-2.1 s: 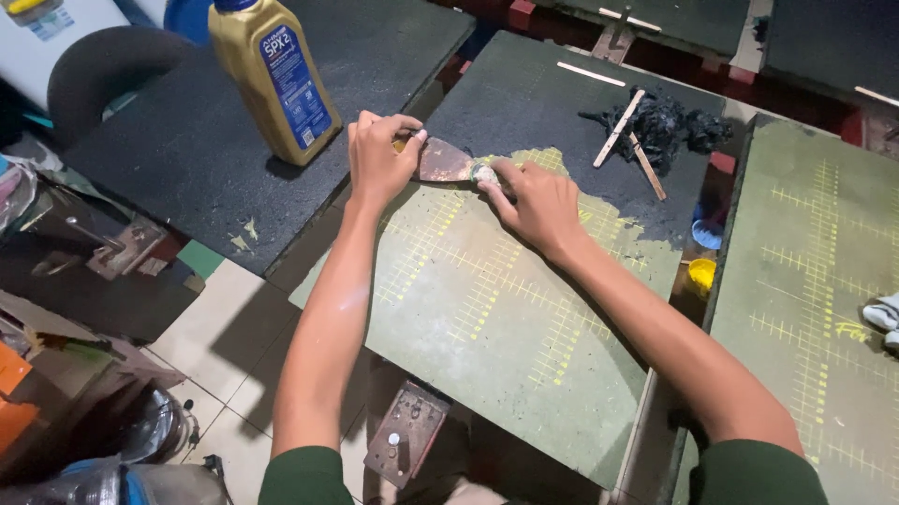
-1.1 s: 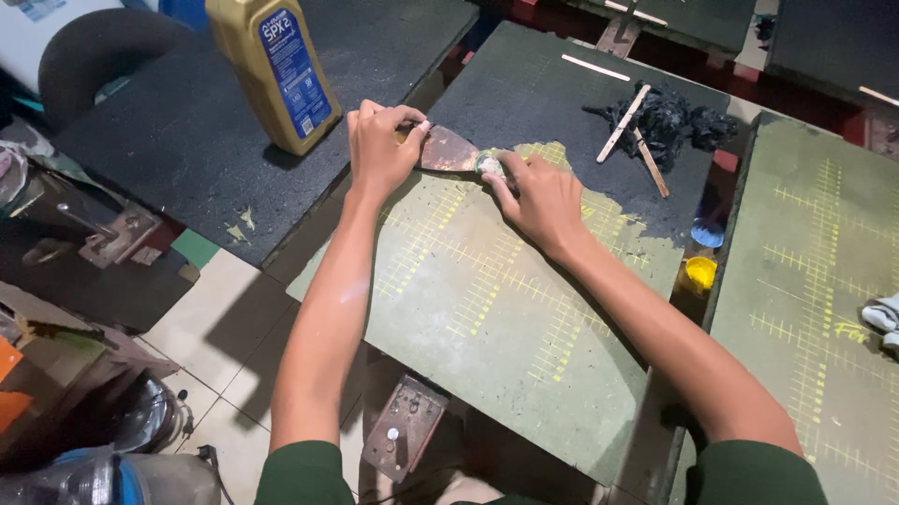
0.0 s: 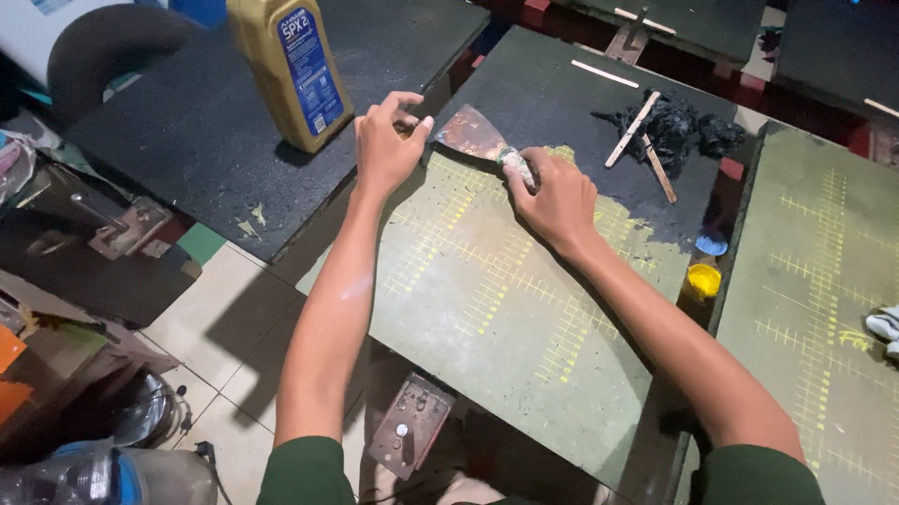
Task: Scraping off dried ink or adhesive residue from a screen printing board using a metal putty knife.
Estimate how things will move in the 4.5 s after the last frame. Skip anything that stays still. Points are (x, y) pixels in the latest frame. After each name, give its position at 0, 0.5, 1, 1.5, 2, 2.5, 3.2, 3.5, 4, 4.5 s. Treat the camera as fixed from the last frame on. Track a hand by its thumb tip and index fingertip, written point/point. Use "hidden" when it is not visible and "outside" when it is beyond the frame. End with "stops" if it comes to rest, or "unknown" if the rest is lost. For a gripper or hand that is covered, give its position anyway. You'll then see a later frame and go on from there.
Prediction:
rusty metal putty knife: (492, 147) (482, 144) (475, 148) (468, 148) (458, 141) (461, 149) (422, 171) (442, 171) (526, 194) (529, 200)
left hand: (430, 122)/(424, 104) (435, 131)/(431, 116) (434, 128)/(430, 115) (432, 124)/(424, 114) (432, 121)/(421, 112) (428, 122)/(419, 109) (401, 78)/(388, 80) (386, 71)/(381, 75) (371, 75)/(385, 103) (390, 78)/(395, 81)
right hand: (507, 168)/(520, 159) (496, 180)/(508, 155) (493, 179)/(495, 156) (479, 174)/(483, 158) (467, 172)/(478, 145) (464, 194)/(480, 164) (437, 206)/(447, 180) (460, 208)/(467, 202) (546, 236)/(555, 205) (549, 234)/(549, 209)

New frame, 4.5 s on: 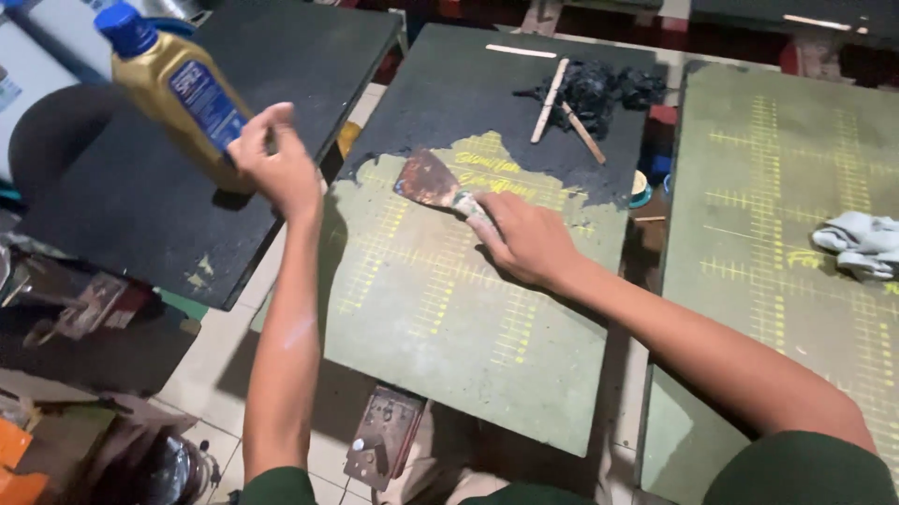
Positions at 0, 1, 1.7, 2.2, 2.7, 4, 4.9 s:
rusty metal putty knife: (448, 195) (431, 182) (444, 190) (438, 188) (436, 192) stops
left hand: (285, 110)/(290, 111) (536, 161)/(547, 140) (533, 83)/(537, 62) (512, 78)/(523, 75) (514, 113)/(524, 100) (502, 127)/(522, 114) (511, 130)/(521, 94)
right hand: (472, 224)/(472, 199) (479, 230)/(507, 222) (492, 234)/(497, 221) (479, 228)/(480, 205) (479, 232)/(489, 221) (481, 239)/(497, 225) (485, 241)/(498, 228)

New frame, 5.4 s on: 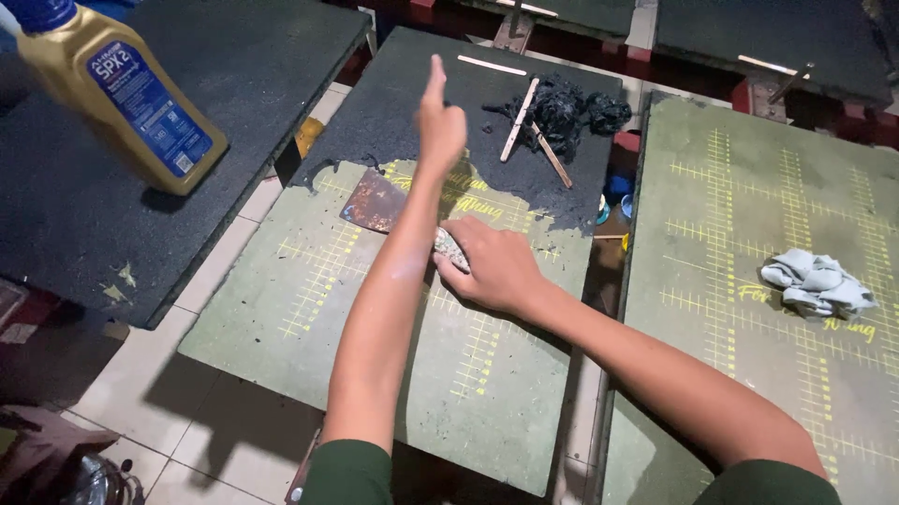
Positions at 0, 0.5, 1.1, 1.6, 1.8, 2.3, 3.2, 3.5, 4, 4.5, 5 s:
rusty metal putty knife: (392, 212) (381, 213) (421, 230) (409, 223) (404, 224) stops
left hand: (453, 117)/(435, 55) (413, 90)/(426, 86) (429, 38)/(419, 18) (361, 11)/(354, 12) (334, 134)/(329, 113) (327, 158)/(318, 162) (322, 149)/(323, 161) (320, 149)/(322, 160) (311, 150)/(315, 155) (290, 138)/(313, 152) (318, 179)/(309, 153)
right hand: (440, 259)/(445, 234) (436, 257)/(440, 229) (435, 260)/(436, 226) (436, 268)/(442, 201) (434, 270)/(436, 210) (426, 265)/(427, 222) stops

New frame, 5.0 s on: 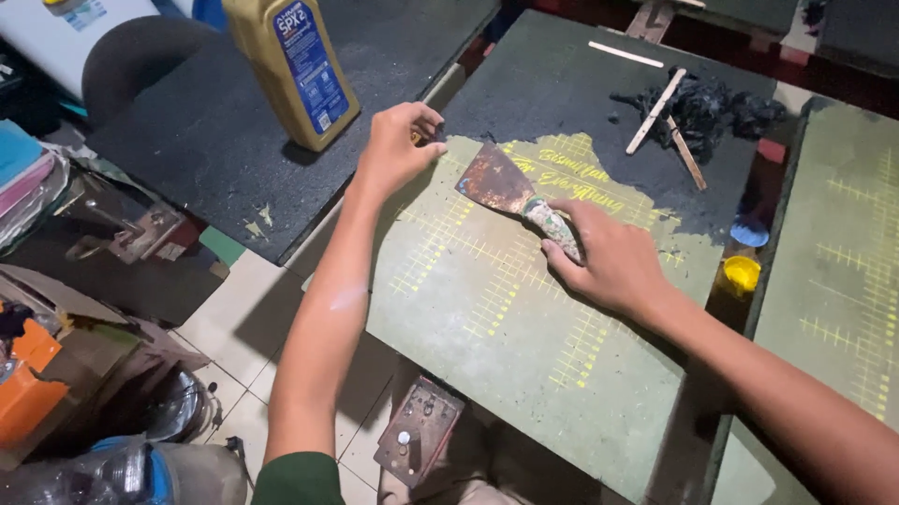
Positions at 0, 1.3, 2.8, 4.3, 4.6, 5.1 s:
left hand: (442, 150)/(439, 124) (428, 137)/(443, 103) (425, 149)/(422, 148) (429, 137)/(420, 147) (429, 150)/(427, 145) (418, 156)/(421, 152)

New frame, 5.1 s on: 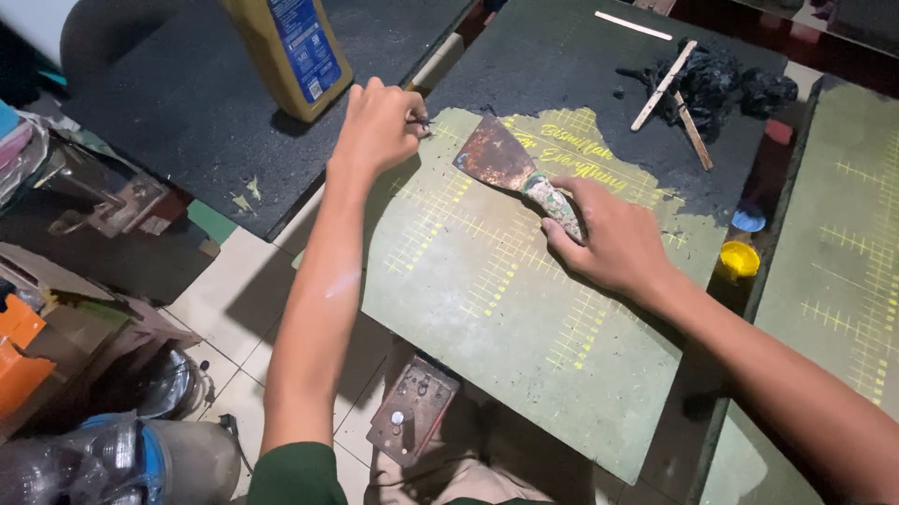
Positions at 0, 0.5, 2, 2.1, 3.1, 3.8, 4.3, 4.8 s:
left hand: (415, 130)/(419, 125) (415, 131)/(411, 132) (422, 125)/(432, 119) (428, 125)/(433, 120) (429, 112)/(426, 93) (444, 114)/(419, 100) (432, 114)/(428, 84) (396, 75)/(413, 50)

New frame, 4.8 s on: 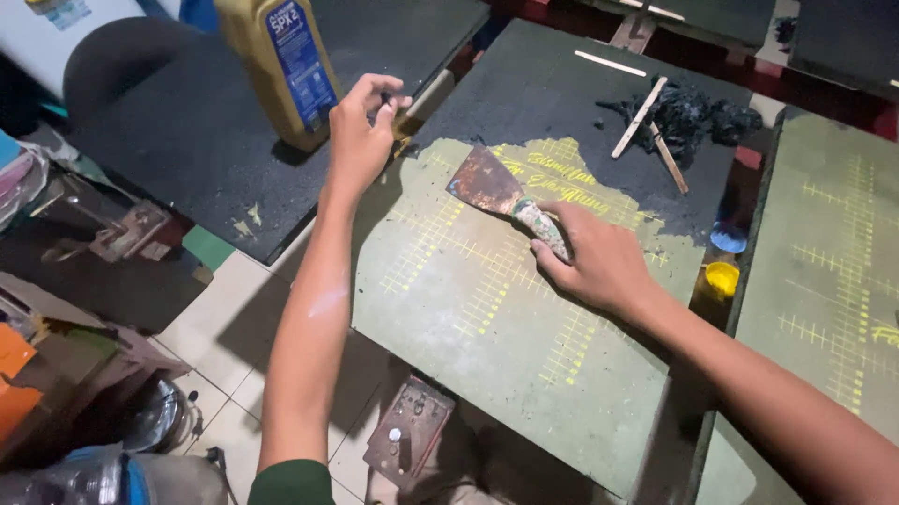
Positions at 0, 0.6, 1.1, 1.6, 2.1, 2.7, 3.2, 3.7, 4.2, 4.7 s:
rusty metal putty knife: (510, 201) (510, 203) (509, 202) (509, 204) (508, 204) (510, 201) (508, 203) (512, 204) (484, 177) (519, 205)
left hand: (391, 113)/(407, 91) (389, 105)/(395, 90) (377, 77)/(384, 88) (365, 77)/(384, 120) (396, 80)/(406, 82) (407, 104)/(402, 73) (412, 117)/(411, 79) (484, 83)/(464, 101) (608, 118)/(610, 105) (581, 131)/(592, 127)

